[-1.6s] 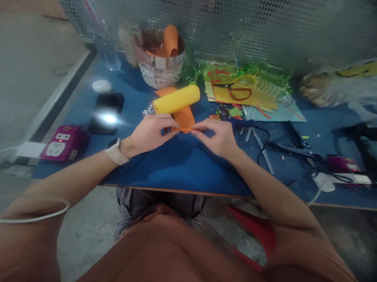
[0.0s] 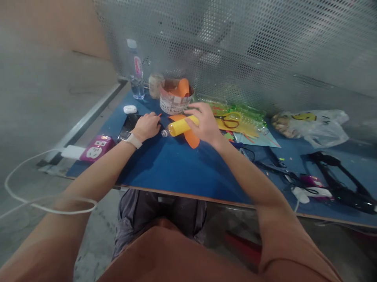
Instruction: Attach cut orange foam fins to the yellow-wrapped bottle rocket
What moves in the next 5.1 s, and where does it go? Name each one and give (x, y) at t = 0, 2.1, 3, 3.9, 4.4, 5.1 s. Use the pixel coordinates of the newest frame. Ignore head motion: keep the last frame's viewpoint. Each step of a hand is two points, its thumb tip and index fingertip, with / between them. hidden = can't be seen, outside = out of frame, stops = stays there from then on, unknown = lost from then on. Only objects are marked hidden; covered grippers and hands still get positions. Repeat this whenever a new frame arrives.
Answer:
large orange foam sheet: (183, 88) (177, 117) (184, 120) (181, 136) (182, 135) (190, 131)
red and yellow scissors: (227, 121) (227, 121) (225, 119) (224, 133) (211, 138) (217, 134)
left hand: (158, 125)/(159, 123) (176, 117)/(176, 107) (171, 118)/(176, 115) (176, 122)/(174, 124) (178, 119)/(174, 105) (182, 130)/(172, 137)
right hand: (185, 119)/(183, 116) (194, 140)/(191, 125) (228, 122)/(229, 116) (220, 130)/(210, 137) (191, 146)/(202, 146) (197, 140)/(203, 140)

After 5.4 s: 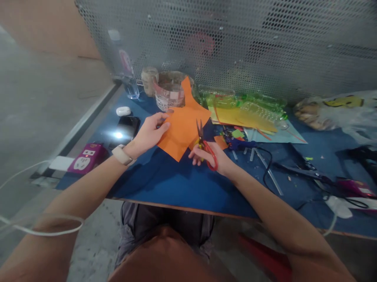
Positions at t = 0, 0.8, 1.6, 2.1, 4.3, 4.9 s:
red and yellow scissors: (203, 145) (204, 154) (202, 155) (200, 154) hidden (224, 139)
left hand: (171, 124)/(170, 122) (172, 123)/(176, 116) (170, 120)/(174, 111) (170, 119)/(173, 112) (173, 121)/(176, 114) (175, 119)/(172, 122)
right hand: (190, 151)/(193, 156) (197, 160)/(204, 171) (192, 161)/(201, 168) (191, 160)/(200, 166) unknown

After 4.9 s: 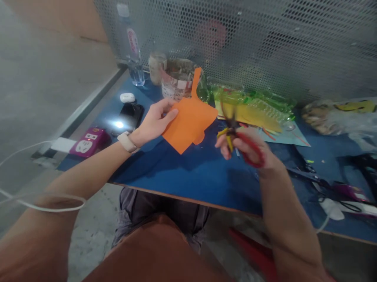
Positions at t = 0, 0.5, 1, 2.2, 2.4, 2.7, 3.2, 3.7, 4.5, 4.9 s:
red and yellow scissors: (233, 132) (212, 149) (208, 149) stops
left hand: (182, 109)/(179, 112) (180, 107)/(177, 109) (183, 110)/(180, 112) (141, 120)/(135, 104) (132, 123)/(131, 105) (131, 130)/(131, 111) (131, 128)/(131, 106) (130, 124)/(130, 105) (143, 120)/(147, 113) (194, 137)/(194, 123)
right hand: (218, 142)/(212, 151) (205, 153)/(210, 162) (202, 154)/(203, 163) (199, 152)/(203, 161) (199, 151)/(203, 161) stops

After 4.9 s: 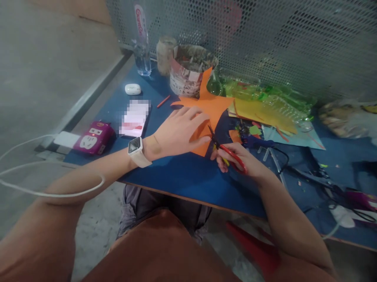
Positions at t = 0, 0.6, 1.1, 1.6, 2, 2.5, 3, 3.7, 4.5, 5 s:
large orange foam sheet: (203, 114) (198, 122) (198, 122) (199, 121) (199, 123) (203, 121) (208, 111) (210, 112) (215, 117) (215, 119)
left hand: (205, 136)/(205, 121) (146, 104)/(136, 96) (152, 116)/(148, 96) (179, 108)/(178, 107) (187, 112)/(189, 106) (197, 133)/(198, 116) (180, 132)/(201, 114) (180, 126)/(198, 122) (187, 128)/(205, 128) (188, 126)/(201, 113)
right hand: (214, 151)/(213, 161) (211, 153)/(213, 162) (210, 154)/(213, 161) (212, 152)/(212, 161) (210, 161)/(212, 167) (209, 152)/(212, 163) (213, 149)/(211, 163) (219, 149)/(215, 166) (219, 150)/(214, 168) (216, 147)/(210, 166)

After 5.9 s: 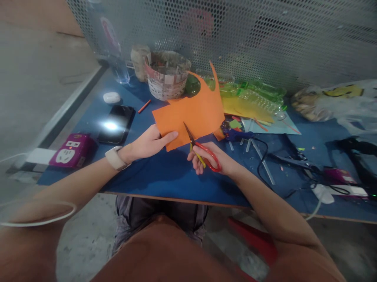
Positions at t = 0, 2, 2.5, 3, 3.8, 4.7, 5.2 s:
large orange foam sheet: (190, 118) (183, 123) (183, 123) (183, 123) (189, 119) (186, 122) (186, 123)
right hand: (189, 145)/(190, 161) (182, 152)/(188, 162) (183, 153)/(190, 162) (183, 153)/(189, 161) (189, 144)/(188, 157) (188, 146)/(188, 159) (184, 150)/(192, 160)

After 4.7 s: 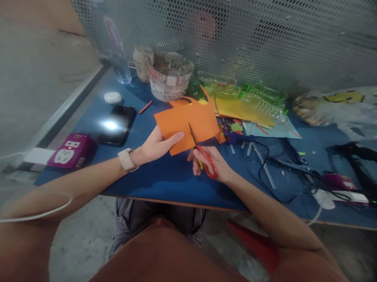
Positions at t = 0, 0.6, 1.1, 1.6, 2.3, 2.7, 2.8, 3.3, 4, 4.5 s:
left hand: (187, 133)/(186, 129) (183, 132)/(184, 126) (181, 127)/(182, 125) (181, 126)/(180, 122) (183, 124)/(182, 131) (181, 123)/(180, 132) (182, 124)/(180, 132) (184, 125)/(182, 133) (181, 125)/(181, 131) (175, 121)/(175, 124)

